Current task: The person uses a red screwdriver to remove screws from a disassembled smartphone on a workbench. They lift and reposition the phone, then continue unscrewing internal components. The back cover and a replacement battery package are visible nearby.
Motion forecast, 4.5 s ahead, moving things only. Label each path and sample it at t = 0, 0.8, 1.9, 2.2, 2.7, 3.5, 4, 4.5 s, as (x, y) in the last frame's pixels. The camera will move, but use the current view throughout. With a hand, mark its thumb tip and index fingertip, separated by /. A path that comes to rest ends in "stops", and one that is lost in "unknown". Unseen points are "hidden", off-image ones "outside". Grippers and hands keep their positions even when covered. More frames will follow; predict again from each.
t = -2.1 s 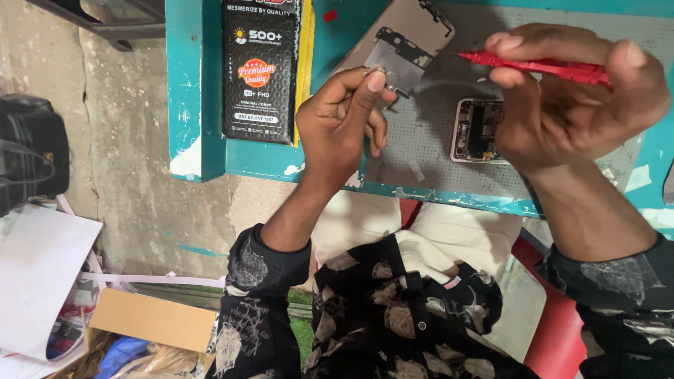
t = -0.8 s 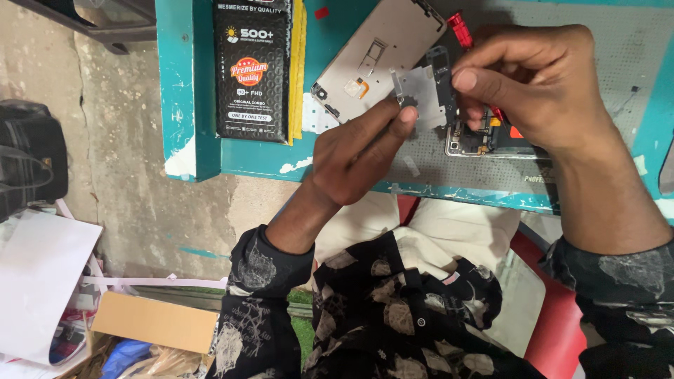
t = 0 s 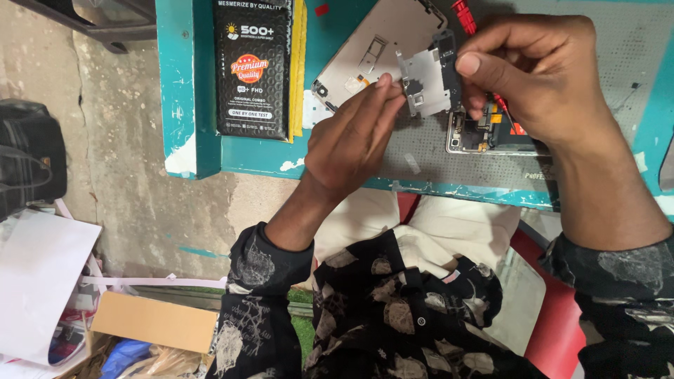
red precision screwdriver: (487, 68) (470, 71) (474, 72) (471, 86) (468, 86) (450, 75) (470, 64) (501, 51)
metal shield plate with black plastic edge: (430, 78) (427, 86) (408, 46) (408, 45) (409, 46) (404, 43) (404, 42) (404, 60)
left hand: (396, 106)/(386, 73) (388, 89)/(394, 66) (379, 82)/(385, 70) (378, 81)/(385, 71) (381, 82)/(386, 72) (385, 81)/(388, 70) (376, 75)/(383, 70) (361, 86)/(365, 67)
right hand: (462, 58)/(462, 66) (455, 65)/(451, 77) (449, 88)/(503, 65) (442, 99)/(491, 80) (435, 94)/(483, 82) (420, 84)/(462, 70) (446, 70)/(497, 45) (495, 28)/(498, 29)

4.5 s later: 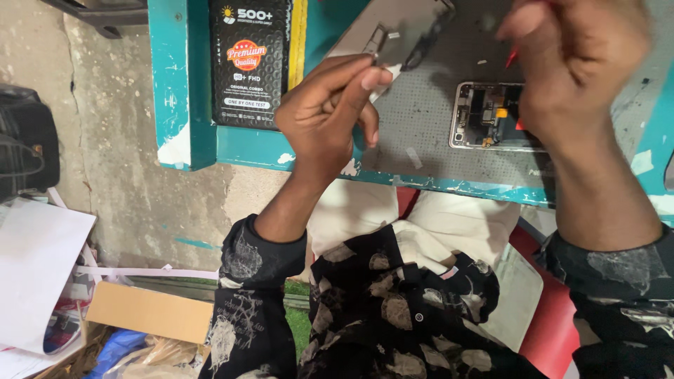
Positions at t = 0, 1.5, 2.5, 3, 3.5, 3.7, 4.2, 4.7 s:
red precision screwdriver: (516, 47) hidden (640, 54) (615, 64) (627, 92) (623, 86) (640, 86) (636, 91)
metal shield plate with black plastic edge: (413, 55) (532, 48) stops
opened smartphone with exposed battery: (516, 117) (516, 117) (516, 117) (501, 121) (494, 121) (492, 123) (487, 123) (487, 123)
left hand: (369, 81)/(374, 61) (460, 162)/(469, 72) (447, 156)/(464, 79) (435, 153)/(462, 88) (441, 157)/(453, 108) stops
right hand: (510, 23)/(514, 24) (568, 30)/(576, 29) (617, 82)/(623, 72) (626, 85)/(628, 84) (659, 90)/(664, 85) (639, 102)/outside (605, 96)/outside (600, 101)/outside

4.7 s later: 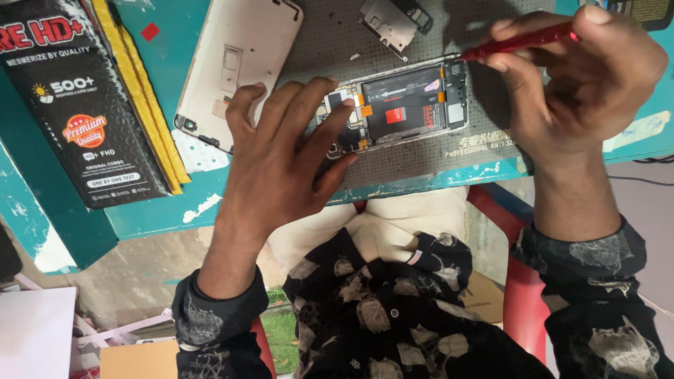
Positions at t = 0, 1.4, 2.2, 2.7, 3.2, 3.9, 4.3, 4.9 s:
red precision screwdriver: (523, 41) (496, 46) (507, 40) (502, 42) (515, 33) (514, 42) (527, 19) (520, 25)
right hand: (496, 54)/(583, 22) (466, 57)/(538, 33) (459, 65)/(562, 18) (468, 65)/(557, 13) (465, 62)/(574, 18) (467, 58)/(565, 24) (491, 49)/outside (479, 51)/(578, 7)

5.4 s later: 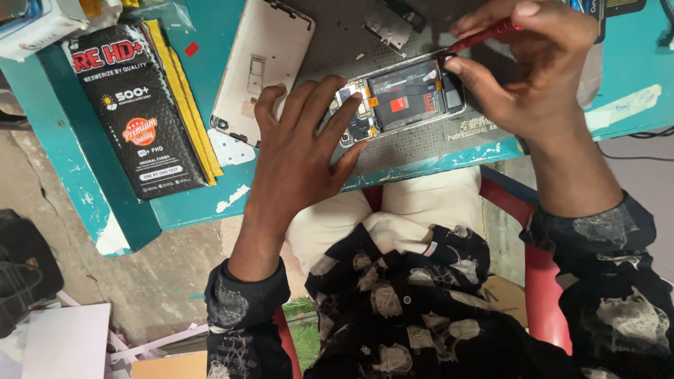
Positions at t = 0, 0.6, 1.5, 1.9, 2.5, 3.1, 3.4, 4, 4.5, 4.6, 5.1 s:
red precision screwdriver: (484, 35) (485, 21) (484, 22) (509, 11) (542, 27) (549, 13) (546, 5) (539, 7) (564, 4) (566, 2) (527, 4)
left hand: (363, 146)/(355, 101) (362, 146)/(353, 101) (364, 144)/(354, 100) (362, 148)/(353, 103) (440, 100)/(423, 55) (322, 74)/(334, 61) (251, 87)/(267, 68) (265, 57)/(277, 29) (457, 125)/(442, 20) (450, 122)/(440, 21) (443, 121)/(435, 38)
right hand: (455, 57)/(524, 16) (454, 44)/outside (454, 47)/outside (486, 35)/outside (489, 43)/outside (522, 27)/(544, 13) (524, 25)/(543, 7) (521, 34)/(555, 7) (525, 22)/outside (520, 29)/outside (492, 31)/outside

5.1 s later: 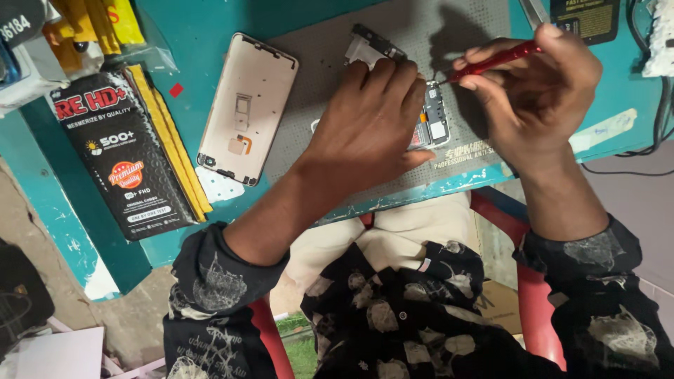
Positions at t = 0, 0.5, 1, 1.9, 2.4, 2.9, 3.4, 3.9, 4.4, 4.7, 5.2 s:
red precision screwdriver: (497, 60) (499, 64) (493, 67) (483, 74) (488, 70) (483, 61) (488, 58) (492, 54) stops
left hand: (427, 159)/(413, 84) (426, 157)/(410, 84) (425, 158)/(410, 84) (426, 158)/(410, 86) (428, 157)/(415, 81) (426, 158)/(415, 82) (431, 161)/(423, 81) (430, 161)/(421, 84) (432, 164)/(426, 78) (440, 138)/(438, 75) (400, 117)/(438, 77)
right hand: (468, 79)/(542, 33) (470, 80)/(540, 42) (467, 83)/(533, 45) (452, 87)/(514, 59) (467, 84)/(524, 56) (453, 84)/(523, 38) (467, 74)/(530, 30) (460, 81)/(531, 35) stops

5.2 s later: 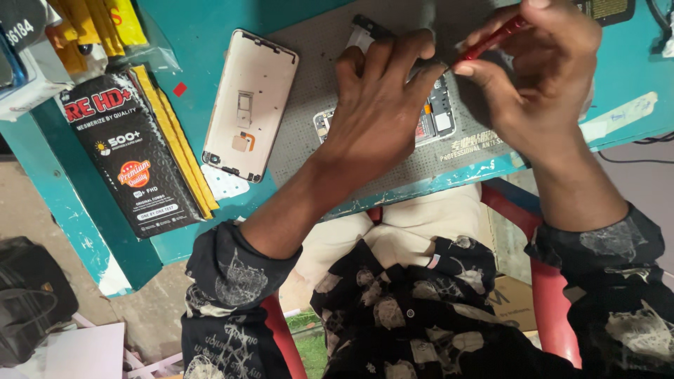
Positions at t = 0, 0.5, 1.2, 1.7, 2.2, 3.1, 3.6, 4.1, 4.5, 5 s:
red precision screwdriver: (492, 40) (487, 47) (486, 44) (485, 46) (489, 43) (482, 52) (512, 54) (566, 21) (561, 22) (556, 26)
left hand: (400, 109)/(437, 66) (403, 102)/(438, 64) (406, 96)/(437, 67) (404, 96)/(439, 68) (405, 95)/(439, 66) (444, 78)/(439, 65) (444, 77)/(441, 49) (241, 63)/(257, 47) (223, 79)/(243, 68) (229, 74)/(239, 59)
right hand: (457, 70)/(528, 17) (454, 83)/(524, 23) (459, 68)/(528, 19) (457, 74)/(529, 26) (458, 71)/(530, 19) (454, 77)/(527, 32) (479, 69)/(576, 34) (542, 39)/(560, 22) (538, 43)/(555, 22) (535, 51)/(552, 26)

